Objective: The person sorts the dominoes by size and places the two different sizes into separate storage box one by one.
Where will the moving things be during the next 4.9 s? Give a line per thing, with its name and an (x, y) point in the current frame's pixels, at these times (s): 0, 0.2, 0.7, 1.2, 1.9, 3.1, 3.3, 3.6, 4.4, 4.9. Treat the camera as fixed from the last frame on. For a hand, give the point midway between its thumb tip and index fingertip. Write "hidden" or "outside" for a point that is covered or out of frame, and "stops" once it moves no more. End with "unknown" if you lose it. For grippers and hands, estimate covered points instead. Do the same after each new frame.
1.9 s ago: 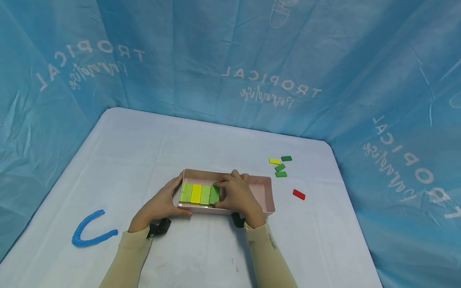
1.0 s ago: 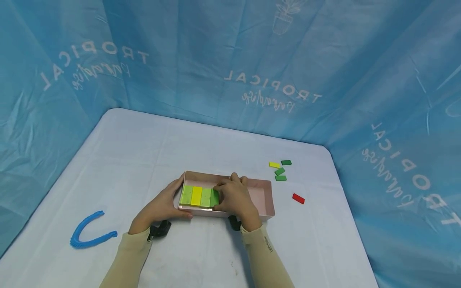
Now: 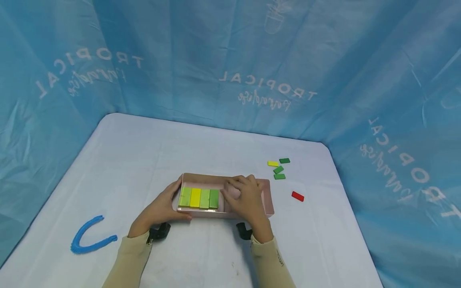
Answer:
small red domino: (297, 196) (297, 196) (297, 196) (299, 195) (299, 195) (292, 186) (287, 183) (273, 183) (242, 190) (235, 193)
right hand: (224, 185) (245, 185) (294, 190) (302, 197) (303, 201) (294, 187) (288, 183) (274, 182) (243, 189) (235, 194)

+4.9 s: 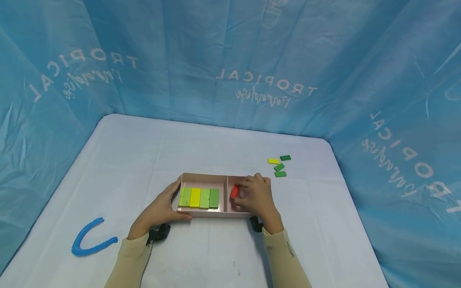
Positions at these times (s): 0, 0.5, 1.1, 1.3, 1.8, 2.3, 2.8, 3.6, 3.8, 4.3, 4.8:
right hand: (235, 193) (231, 198) (230, 199) (230, 200) (229, 201) (233, 192) (262, 184) (282, 176) stops

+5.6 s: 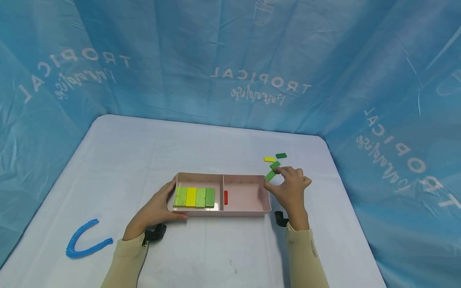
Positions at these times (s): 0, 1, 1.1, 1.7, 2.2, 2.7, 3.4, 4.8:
small green domino: (270, 176) (236, 191) (235, 191) (231, 196) stops
right hand: (270, 176) (236, 192) (234, 193) (230, 198) (229, 199) (229, 198) (242, 187) (276, 165)

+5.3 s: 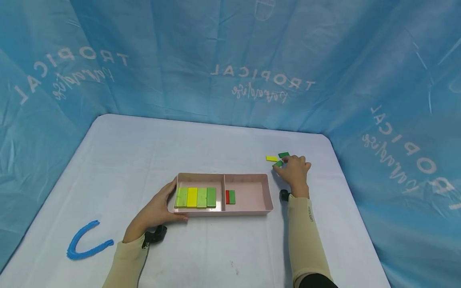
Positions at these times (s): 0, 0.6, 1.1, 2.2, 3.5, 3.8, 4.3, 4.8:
small green domino: (278, 164) (276, 165) (273, 169) (244, 194) (237, 197) stops
right hand: (280, 163) (279, 166) (275, 170) (245, 194) (236, 198) (237, 199) (235, 197) (255, 183)

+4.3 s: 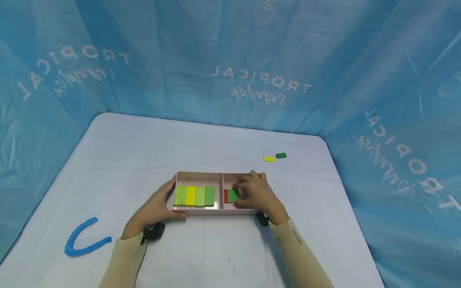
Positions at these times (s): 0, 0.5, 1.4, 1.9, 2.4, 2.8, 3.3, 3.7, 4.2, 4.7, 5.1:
small yellow domino: (269, 159) (269, 159) (269, 159) (270, 158) (270, 158) (269, 158) (269, 160) (269, 161) (260, 171) (247, 190) (242, 195)
right hand: (234, 196) (253, 182) (272, 159) (273, 160) (272, 162) (271, 163) (272, 162) (270, 162) (262, 173) (247, 192) (243, 196)

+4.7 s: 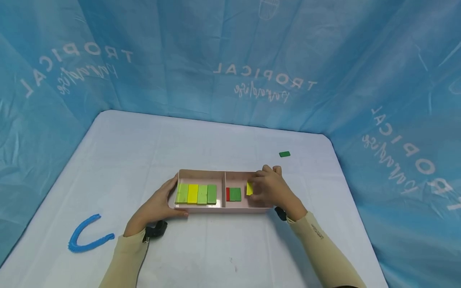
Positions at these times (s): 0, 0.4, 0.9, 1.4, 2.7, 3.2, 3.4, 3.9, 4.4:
right hand: (249, 190) (246, 195) (244, 196) (244, 197) (267, 168) (279, 156) (285, 152) (287, 157) (281, 154)

